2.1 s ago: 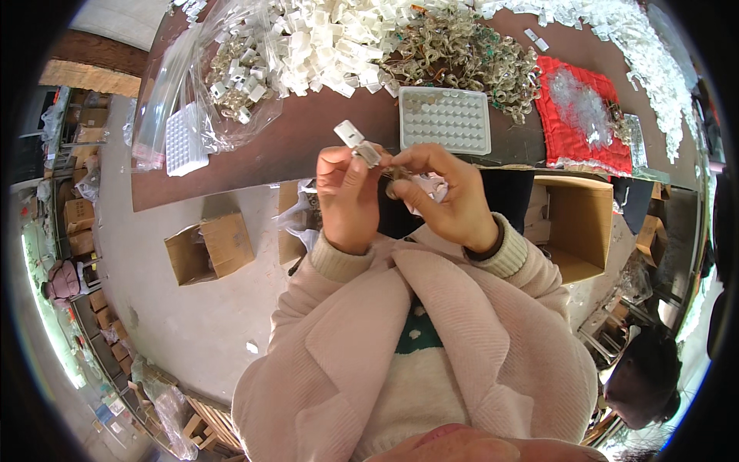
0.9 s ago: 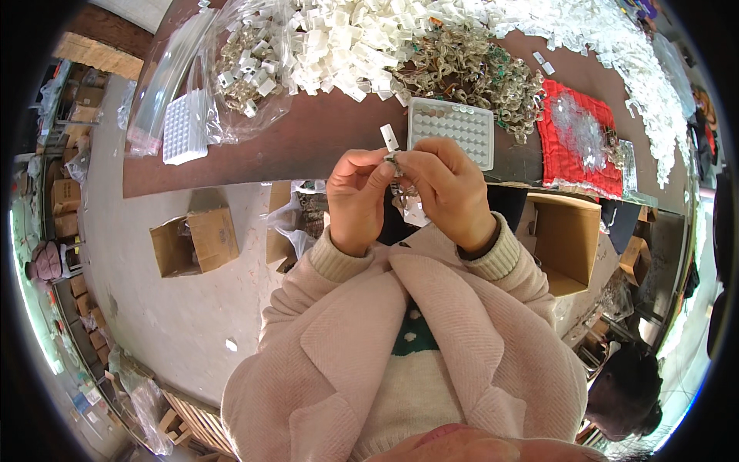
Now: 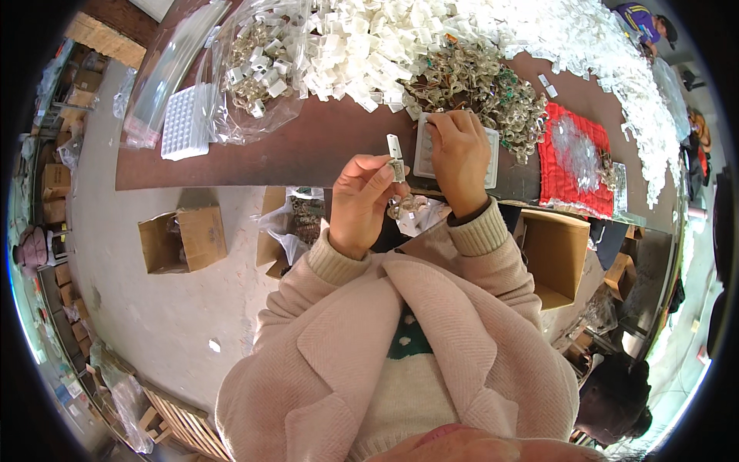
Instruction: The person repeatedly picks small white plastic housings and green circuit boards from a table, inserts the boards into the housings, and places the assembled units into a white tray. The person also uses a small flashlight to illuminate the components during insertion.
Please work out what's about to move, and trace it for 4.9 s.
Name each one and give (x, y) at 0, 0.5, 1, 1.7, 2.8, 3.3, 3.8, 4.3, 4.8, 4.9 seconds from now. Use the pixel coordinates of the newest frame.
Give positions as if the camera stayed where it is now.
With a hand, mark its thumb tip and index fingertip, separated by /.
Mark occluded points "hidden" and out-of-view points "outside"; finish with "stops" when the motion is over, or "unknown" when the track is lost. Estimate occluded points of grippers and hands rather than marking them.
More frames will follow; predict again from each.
white hinged plastic housing: (396, 158) (397, 165) (412, 182) (426, 190) (422, 187) (419, 188) (425, 193) (439, 189) (428, 200) (421, 199)
coiled LED string with circuit board: (400, 206) (398, 218) (412, 226) (419, 217) (418, 226) (413, 224) (412, 227) (429, 220) (414, 235) (410, 234)
left hand: (384, 168)/(385, 161) (380, 178)/(385, 172) (395, 188)/(402, 180) (405, 178)/(413, 171) (410, 180)/(419, 181) (407, 177)/(418, 179) (409, 185)/(421, 187) (439, 176)/(439, 176) (416, 200)/(421, 186) (411, 193)/(420, 186)
right hand: (434, 125)/(432, 116) (413, 176)/(409, 167) (421, 171)/(411, 161) (430, 193)/(429, 183) (565, 175)/(567, 167) (551, 183)/(554, 178) (553, 172)/(554, 162) (577, 164)/(577, 158) (566, 172)/(573, 165) (576, 172)/(576, 165)

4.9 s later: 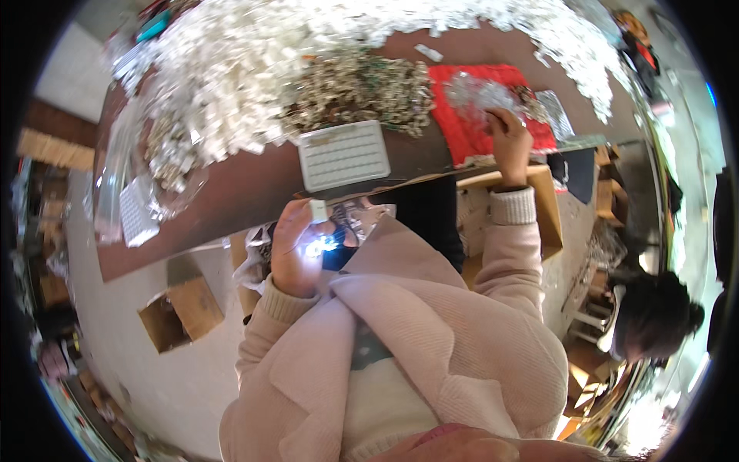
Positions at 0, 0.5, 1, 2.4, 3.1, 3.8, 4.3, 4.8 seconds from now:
white hinged plastic housing: (318, 211) (340, 206) (332, 212) (313, 211) (300, 210) hidden hidden hidden
white hinged plastic housing: hidden hidden hidden hidden hidden hidden (228, 127) (224, 99)
coiled LED string with circuit board: (319, 246) (333, 241) (324, 244) (320, 245) (318, 240) hidden hidden hidden
coiled LED string with circuit board: hidden hidden hidden (389, 113) (327, 196) (344, 181) (341, 184) (348, 184)
left hand: (305, 210)/(314, 200) (323, 203)/(331, 193) (322, 210)/(320, 198) (302, 205)/(317, 193) (318, 201)/(317, 188) (249, 156)/(243, 145) (236, 129)/(229, 122) (232, 110)/(228, 113)
right hand: (492, 121)/(490, 114) (380, 196)/(365, 182) (357, 214)/(335, 194) (399, 115)/(384, 109) (334, 198)/(325, 183) (355, 187)/(351, 177) stops

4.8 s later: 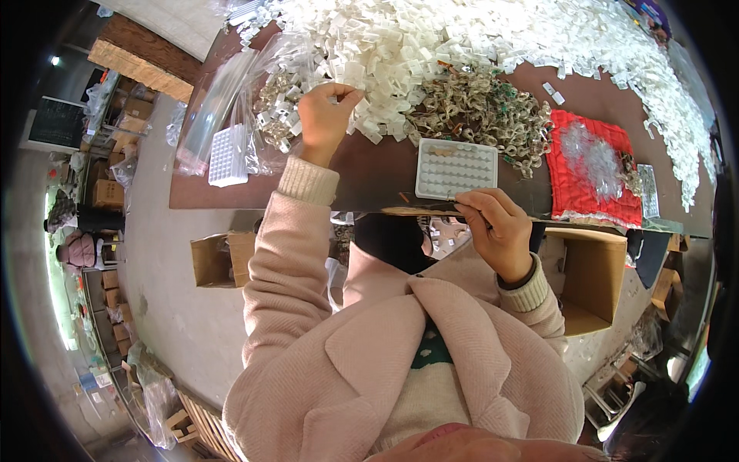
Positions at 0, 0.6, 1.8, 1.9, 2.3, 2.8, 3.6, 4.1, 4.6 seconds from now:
white hinged plastic housing: hidden (391, 183) (381, 214) (382, 215) (379, 215) (376, 213) (379, 216) (379, 221) hidden
white hinged plastic housing: (352, 79) (420, 165) (403, 188) (405, 192) (401, 190) (400, 184) (400, 184) (399, 190) (402, 183)
coiled LED string with circuit board: (458, 202) (448, 198) (434, 209) (434, 211) (422, 213) (428, 230) (435, 220) (433, 211) (432, 220)
left hand: (358, 92)/(353, 94) (421, 180)/(415, 156) (412, 211)/(401, 196) (415, 215)/(404, 199) (408, 211)/(394, 198) (400, 205)/(391, 195) (402, 204)/(393, 196) (400, 209)/(389, 200) (393, 193)/(395, 190)
right hand: (465, 207)/(464, 197) (455, 204)/(454, 193) (435, 207)/(434, 196) (433, 208)/(431, 198) (425, 221)/(421, 202) (428, 217)/(421, 198) (423, 217)/(429, 203) (425, 211)/(439, 199) (414, 221)/(421, 203)

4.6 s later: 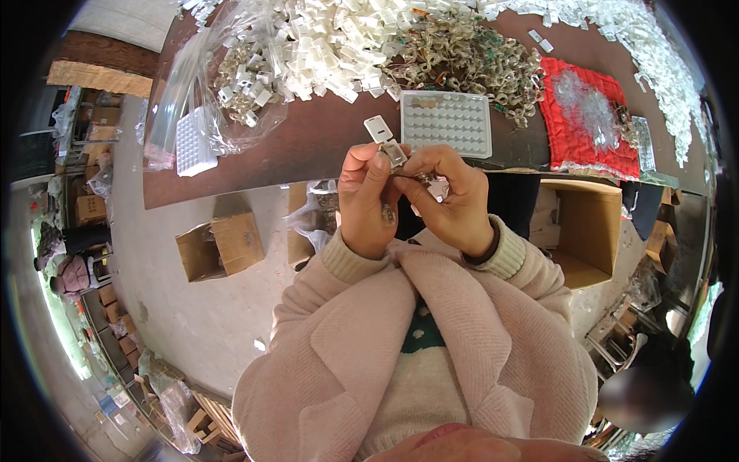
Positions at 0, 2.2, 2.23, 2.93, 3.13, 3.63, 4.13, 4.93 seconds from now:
white hinged plastic housing: (386, 141) (388, 141) (387, 141) (392, 142) (389, 140) (384, 137) (379, 144) (390, 164)
coiled LED string with circuit board: (424, 180) (401, 187) (400, 188) (400, 181) (399, 183) (398, 173) (397, 183) (394, 200)
right hand: (404, 183)/(411, 162) (410, 167)/(401, 155) (409, 167)/(400, 154) (412, 142)/(405, 129) (427, 106)/(418, 95) (401, 144)/(394, 136) (393, 173)/(385, 155) (398, 170)/(393, 156)

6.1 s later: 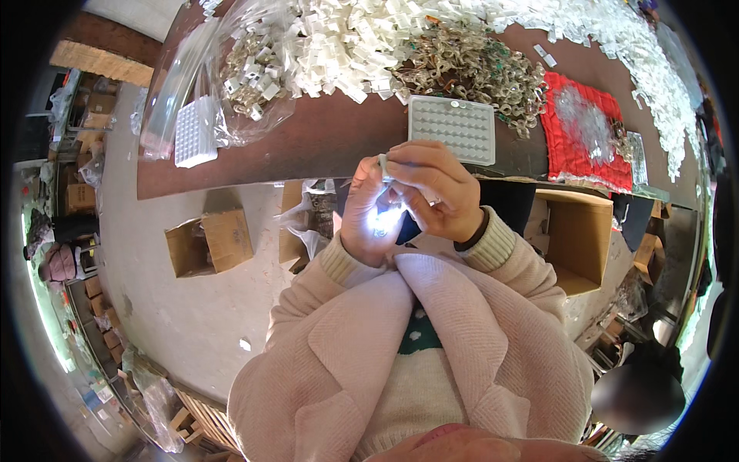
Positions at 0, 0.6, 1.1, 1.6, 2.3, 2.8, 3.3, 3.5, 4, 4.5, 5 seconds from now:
white hinged plastic housing: (385, 169) (400, 172) (407, 172) (428, 182) (424, 191) (424, 189) (382, 179) (384, 180) (397, 165) (362, 142) (355, 139)
coiled LED string with circuit board: (387, 219) (393, 212) (399, 212) (409, 224) (402, 225) (404, 222) (379, 207) (380, 207) (400, 213) (374, 187) (364, 183)
coiled LED string with circuit board: hidden hidden hidden hidden hidden hidden (498, 73) (522, 63) (428, 168) (443, 150) (457, 147)
left hand: (367, 171)/(384, 162) (388, 167)/(401, 162) (395, 166)/(407, 160) (415, 181)/(419, 168) (415, 188)/(417, 177) (411, 179)/(416, 175) (383, 159)/(394, 154) (388, 160)/(397, 156) (418, 163)/(420, 156) (387, 139)/(386, 126) (341, 83)/(340, 75)
right hand: (401, 182)/(394, 167) (574, 149)/(577, 142) (568, 148)/(569, 145) (444, 180)/(447, 173) (440, 194)/(442, 186) (439, 189)/(442, 174) (497, 74)/(507, 68) (527, 65)/(527, 57) (436, 172)/(428, 142) (452, 161)/(448, 144) (465, 154)/(464, 143)

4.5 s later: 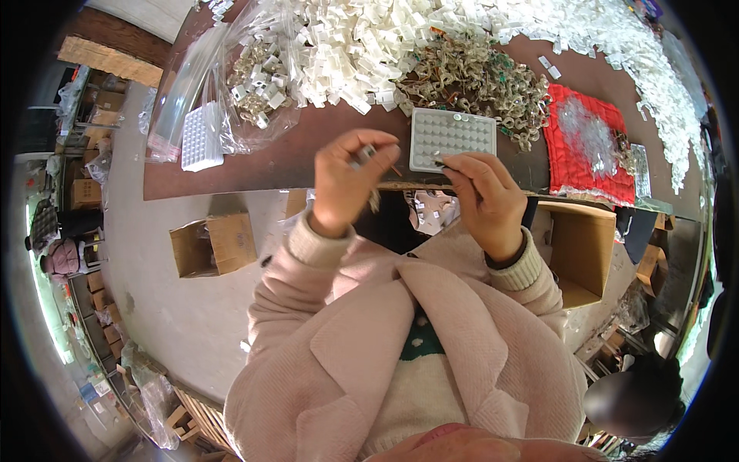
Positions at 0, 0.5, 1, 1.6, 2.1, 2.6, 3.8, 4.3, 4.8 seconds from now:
white hinged plastic housing: (365, 154) (358, 150) (350, 147) (361, 179) (367, 189) (362, 190) (359, 181) (364, 178) (373, 180)
white hinged plastic housing: hidden (348, 93) (393, 145) (398, 163) (389, 166) (379, 163) (374, 154) (383, 152) (398, 151)
coiled LED string with circuit board: (375, 199) (365, 194) (354, 190) (377, 224) (387, 229) (391, 223) (387, 219) (389, 217) hidden
coiled LED string with circuit board: (443, 164) (457, 160) (450, 136) (421, 165) (417, 183) (400, 182) (404, 188) (410, 190) (412, 198)
left hand: (390, 151)/(388, 138) (346, 94)/(345, 86) (373, 146)/(371, 137) (394, 178)/(383, 162) (400, 187)/(387, 171) (392, 186)/(371, 169) (371, 170)/(370, 164) (376, 170)/(374, 162) (389, 173)/(387, 159)
right hand: (452, 175)/(448, 158) (466, 168)/(465, 157) (454, 149)/(453, 134) (425, 174)/(424, 161) (421, 183)/(415, 170) (409, 194)/(401, 171) (454, 152)/(451, 141) (459, 122)/(456, 116) (423, 171)/(415, 159)

